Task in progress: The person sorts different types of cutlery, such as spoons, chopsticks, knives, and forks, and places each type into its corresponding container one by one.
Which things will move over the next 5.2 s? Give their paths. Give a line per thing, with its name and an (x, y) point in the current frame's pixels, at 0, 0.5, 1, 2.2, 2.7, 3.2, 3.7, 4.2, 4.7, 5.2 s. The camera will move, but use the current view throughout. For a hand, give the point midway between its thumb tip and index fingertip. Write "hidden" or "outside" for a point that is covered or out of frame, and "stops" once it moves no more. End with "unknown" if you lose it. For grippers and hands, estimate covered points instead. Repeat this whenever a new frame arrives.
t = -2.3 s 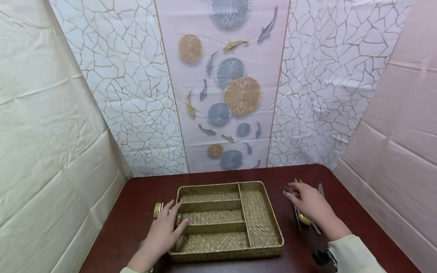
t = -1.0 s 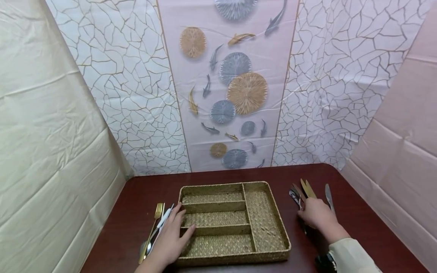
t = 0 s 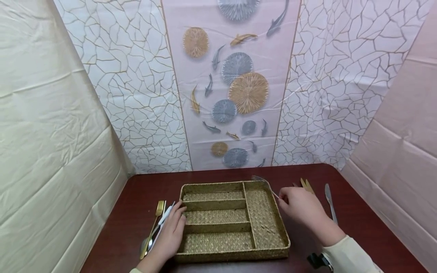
silver fork: (274, 193) (234, 216) (217, 237) (221, 243) stops
left hand: (191, 209) (191, 207) (193, 208) (196, 212) (197, 214) (198, 215) (198, 214) (197, 213) (197, 212) (195, 208)
right hand: (283, 200) (247, 218) (235, 234) (234, 239) (231, 233) (268, 192) (305, 196) (300, 203) (297, 209) (296, 212)

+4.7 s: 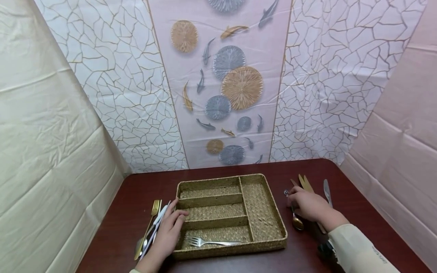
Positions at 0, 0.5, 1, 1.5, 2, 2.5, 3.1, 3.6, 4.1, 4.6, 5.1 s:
gold spoon with ornate silver handle: (293, 210) (290, 212) (291, 202) (292, 193) (277, 189) (250, 194) (221, 203) (206, 210) (203, 215) stops
left hand: (191, 212) (189, 208) (190, 208) (189, 207) (189, 207) (189, 207) (186, 206) (188, 203) stops
right hand: (294, 207) (293, 210) (294, 203) (297, 193) (284, 192) (258, 195) (233, 201) (219, 205) (215, 210) (217, 209) (218, 209)

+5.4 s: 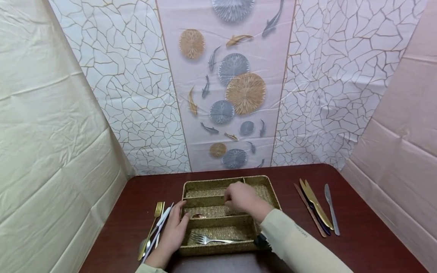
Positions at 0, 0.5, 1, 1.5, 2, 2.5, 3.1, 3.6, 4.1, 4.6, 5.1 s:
gold knife: (314, 204) (314, 204) (314, 204) (310, 197) (310, 198) (309, 197) (294, 197) (274, 198) (259, 203) (255, 211) (254, 212)
right hand: (232, 202) (279, 188) (316, 203) (318, 205) (319, 205) (315, 204) (302, 201) (284, 201) (268, 206) (265, 210) (263, 211)

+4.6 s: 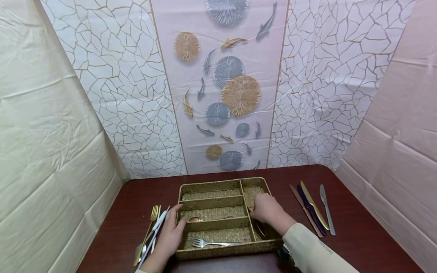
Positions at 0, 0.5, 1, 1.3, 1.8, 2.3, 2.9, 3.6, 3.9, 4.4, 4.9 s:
gold knife: (313, 205) (313, 205) (313, 205) (313, 205) (313, 205) (313, 205) (313, 205) (313, 205) (314, 199) (319, 196) (319, 196)
right hand: (261, 211) (259, 212) (259, 212) (259, 212) (257, 213) (262, 205) (293, 188) (313, 208) stops

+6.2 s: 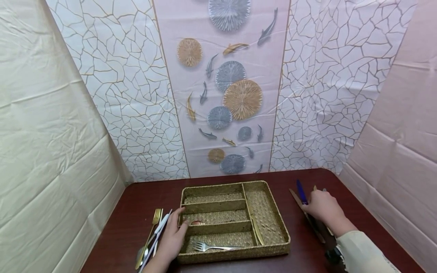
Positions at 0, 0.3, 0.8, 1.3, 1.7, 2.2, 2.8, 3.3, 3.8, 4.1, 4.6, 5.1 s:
dark purple knife: (305, 202) (298, 202) (282, 201) (269, 206) (262, 209) (256, 212) (255, 214) (255, 215) (255, 214) (256, 215) stops
right hand: (310, 207) (304, 203) (288, 202) (276, 207) (270, 211) (265, 214) (261, 215) (261, 214) (261, 214) (261, 215) (263, 214) (283, 198)

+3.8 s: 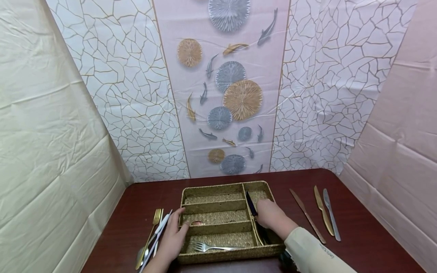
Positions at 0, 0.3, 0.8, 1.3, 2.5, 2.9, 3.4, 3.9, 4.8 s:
copper knife: (307, 215) (307, 215) (307, 215) hidden (303, 207) (303, 208) (301, 207) (297, 205) (284, 200)
right hand: (261, 215) (262, 215) (263, 214) (283, 198) (312, 213) (311, 214) (308, 214) (303, 210) (292, 202)

